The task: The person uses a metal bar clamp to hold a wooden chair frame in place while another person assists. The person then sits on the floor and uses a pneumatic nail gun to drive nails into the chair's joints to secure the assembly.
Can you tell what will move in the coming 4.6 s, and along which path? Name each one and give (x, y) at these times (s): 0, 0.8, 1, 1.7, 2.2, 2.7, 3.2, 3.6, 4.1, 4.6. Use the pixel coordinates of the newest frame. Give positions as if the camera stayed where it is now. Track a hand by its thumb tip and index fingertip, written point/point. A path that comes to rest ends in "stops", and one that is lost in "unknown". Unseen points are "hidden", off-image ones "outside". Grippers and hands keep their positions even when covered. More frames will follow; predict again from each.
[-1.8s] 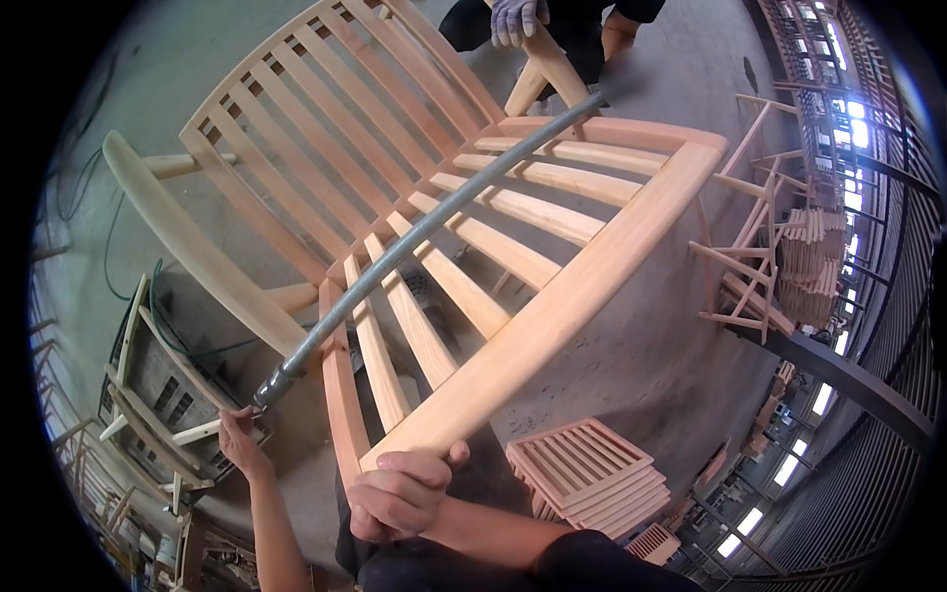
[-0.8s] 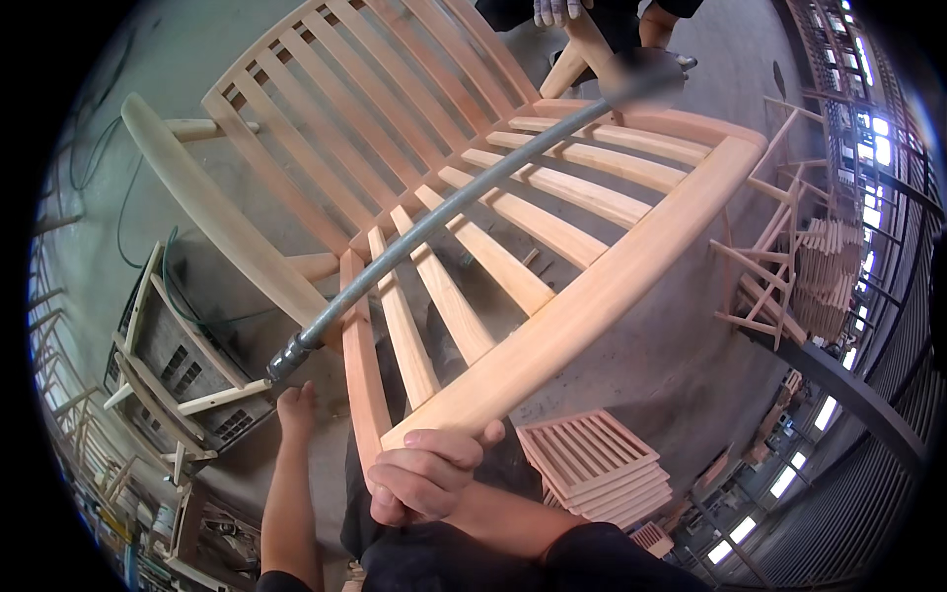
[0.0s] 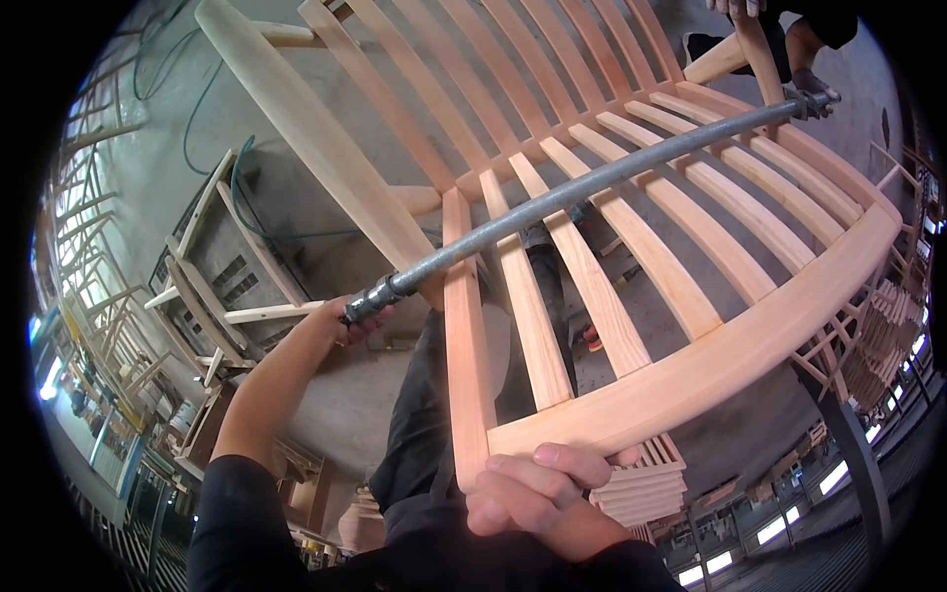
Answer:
slatted wooden chair frame: (555, 141) (654, 140) (654, 131) (563, 139) (539, 127) (548, 144) (561, 156) (588, 129) (787, 85) (815, 92)
metal bar clamp: (584, 186) (573, 151) (563, 147) (579, 189) (579, 189) (579, 189) (578, 176) (585, 164) stops
left hand: (385, 300)/(379, 314) (357, 248)/(366, 259) (341, 248)/(347, 252) (263, 62)/(293, 53) (270, 82)/(289, 63) (266, 131)/(295, 137) (333, 251)/(347, 266) (332, 51)/(333, 61) outside outside
right hand: (487, 498)/(481, 479) (452, 486)/(461, 471) (455, 493)/(460, 474) (508, 540)/(496, 509) (501, 528)/(493, 500) (500, 514)/(487, 493) (486, 505)/(483, 488) (820, 369)/(816, 338) (919, 250)/(897, 248) (925, 230)/(912, 240)

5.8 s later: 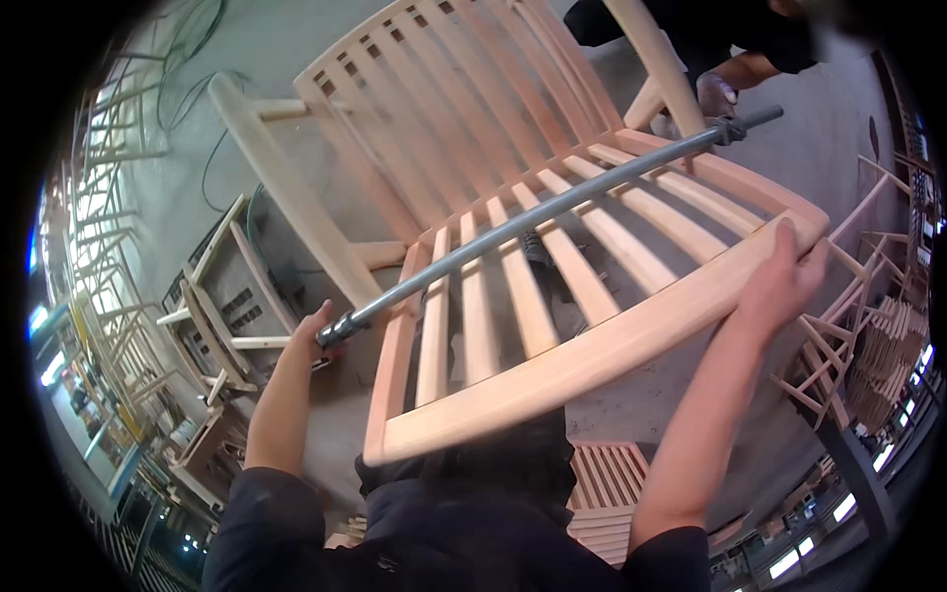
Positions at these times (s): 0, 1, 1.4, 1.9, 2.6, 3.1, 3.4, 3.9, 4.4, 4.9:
slatted wooden chair frame: (511, 188) (484, 206) (507, 223) (456, 221) (387, 246) (384, 233) (396, 232) (406, 231) (408, 225) (426, 230)
metal bar clamp: (525, 222) (521, 218) (516, 211) (524, 225) (468, 251) (468, 251) (468, 251) (500, 241) (461, 251) (486, 243)
left hand: (325, 302)/(336, 326) (277, 313)/(292, 337) (322, 299)/(326, 324) (329, 347)/(323, 350) (288, 174)/(311, 166) (291, 182)/(314, 175) (318, 278)/(329, 307) (341, 292)/(347, 311) (290, 306)/(306, 314) (323, 353)/(311, 337)
right hand: (786, 217)/(799, 211) (790, 217)/(798, 209) (613, 329)/(672, 302) (580, 358)/(643, 329) (385, 483)/(394, 466) (387, 476)/(395, 468) (385, 470)/(393, 466) (382, 473)/(394, 470) (382, 470)/(388, 465) (375, 466)/(376, 462)

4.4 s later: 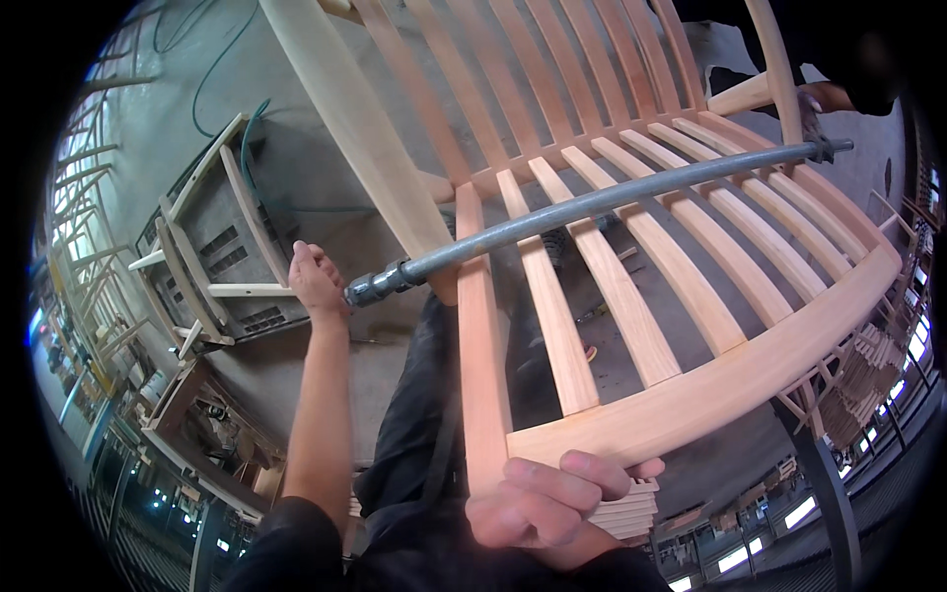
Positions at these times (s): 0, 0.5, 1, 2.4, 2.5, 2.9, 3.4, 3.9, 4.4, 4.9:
slatted wooden chair frame: (584, 145) (603, 155) (612, 146) (602, 125) (602, 125) (610, 131) (585, 135) (593, 139) (755, 103) (706, 102)
left hand: (300, 240)/(320, 253) (339, 305)/(324, 283) (342, 304)/(324, 301) (355, 284)/(346, 303) (354, 283)/(347, 302) (327, 155)/(349, 184) (321, 45)/(346, 38) (326, 49)/(337, 57) (630, 4)/outside outside
right hand: (516, 508)/(516, 496) (500, 502)/(495, 493) (494, 499)/(486, 487) (498, 504)/(497, 496) (500, 501)/(502, 493) (496, 493)/(496, 479) (527, 508)/(526, 491) (555, 476)/(552, 464) (897, 257)/(885, 252) (901, 259)/(889, 272)

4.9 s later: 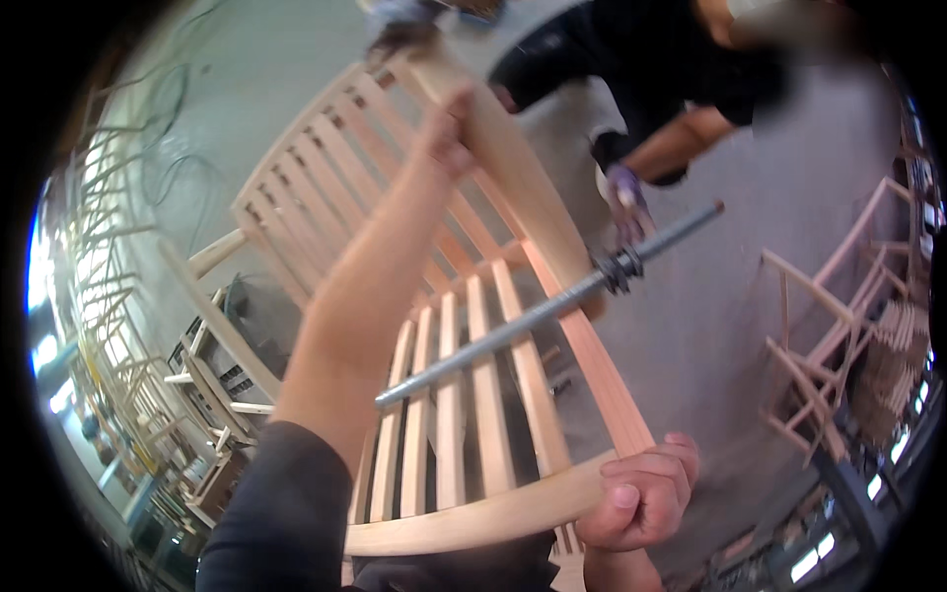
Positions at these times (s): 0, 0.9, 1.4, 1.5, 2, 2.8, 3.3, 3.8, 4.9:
slatted wooden chair frame: (436, 296) (444, 307) (346, 362) (324, 369) (280, 393) (274, 417) (276, 425) (277, 427) (373, 433)
metal bar clamp: (496, 339) (496, 339) (496, 339) (496, 339) (496, 339) (477, 343) (478, 340) (459, 348) (373, 396)
left hand: (472, 87)/(492, 90) (446, 88)/(465, 86) (239, 369)/(244, 375) (244, 382)/(254, 389) (243, 332)/(257, 321) (320, 401)/(325, 420) (334, 423)/(332, 429) (327, 418)/(319, 425) (336, 471)/(318, 457)
right hand: (625, 486)/(621, 486) (608, 481)/(630, 508) (578, 492)/(578, 497) (466, 524)/(480, 526) (308, 546)/(316, 550) (314, 547)/(321, 552) (312, 551)/(319, 555) (313, 549)/(320, 552) (424, 531)/(427, 532)

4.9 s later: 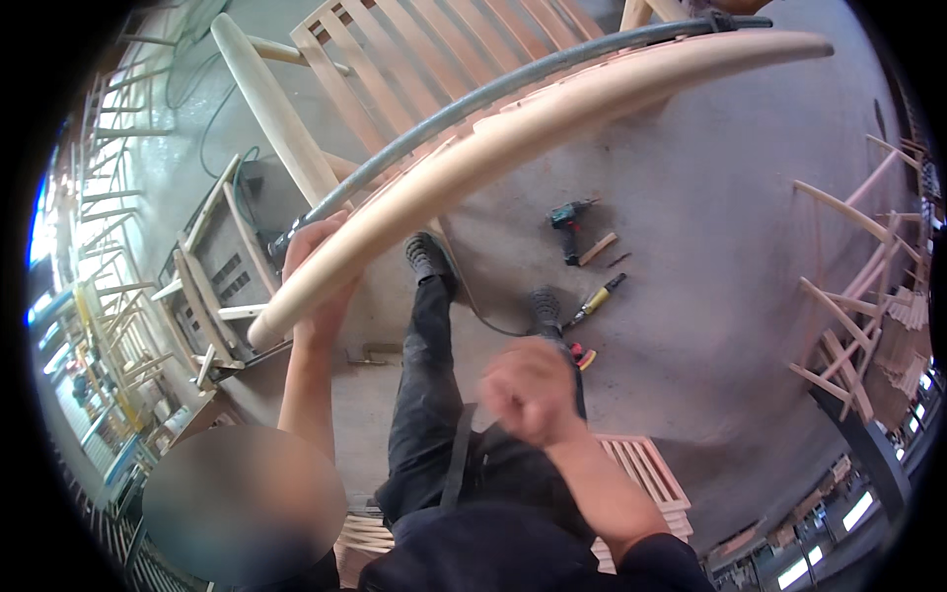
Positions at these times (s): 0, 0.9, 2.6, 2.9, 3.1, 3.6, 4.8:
slatted wooden chair frame: (466, 126) (522, 127) (491, 112) hidden hidden hidden (473, 219)
long thin dark screw: (618, 259) (618, 259) (618, 259) (618, 259) (624, 253) (604, 236) (393, 186)
left hand: (360, 257)/(337, 226) (301, 252)/(265, 227) (240, 308)/(205, 288) unknown
right hand: (494, 379)/(499, 379) (617, 275)/(631, 286) (615, 280)/(621, 288) (621, 279)/(631, 284) (613, 261)/(617, 263) (609, 231)/(608, 238) (391, 181)/(394, 185)

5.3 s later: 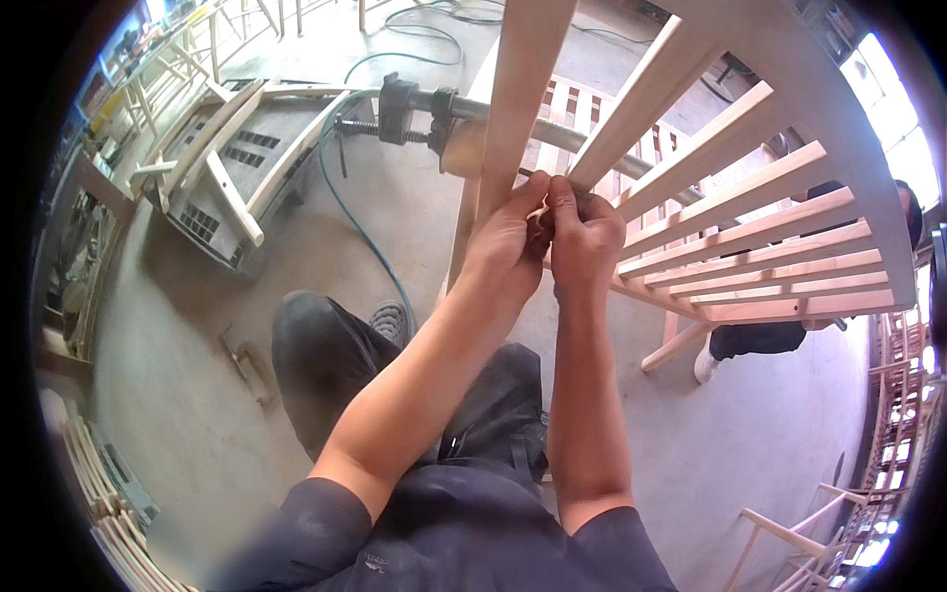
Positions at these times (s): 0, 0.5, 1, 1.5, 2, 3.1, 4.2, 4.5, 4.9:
long thin dark screw: (550, 181) (560, 180) (576, 174) (557, 176) (567, 181) hidden hidden hidden hidden
left hand: (541, 179)/(540, 175) (553, 171)/(560, 184) (561, 168)/(572, 181) (552, 170)/(564, 182) (555, 172)/(559, 172) (553, 172)/(538, 156) (536, 169)/(542, 159) (541, 166)/(543, 156) (538, 159)/(542, 154)
right hand: (563, 179)/(552, 199) (597, 187)/(576, 201) (590, 176)/(575, 183) (578, 180)/(568, 194) (583, 195)/(593, 192) (569, 182)/(571, 187) (559, 176)/(565, 182) (566, 170)/(571, 176) (557, 169)/(564, 179)

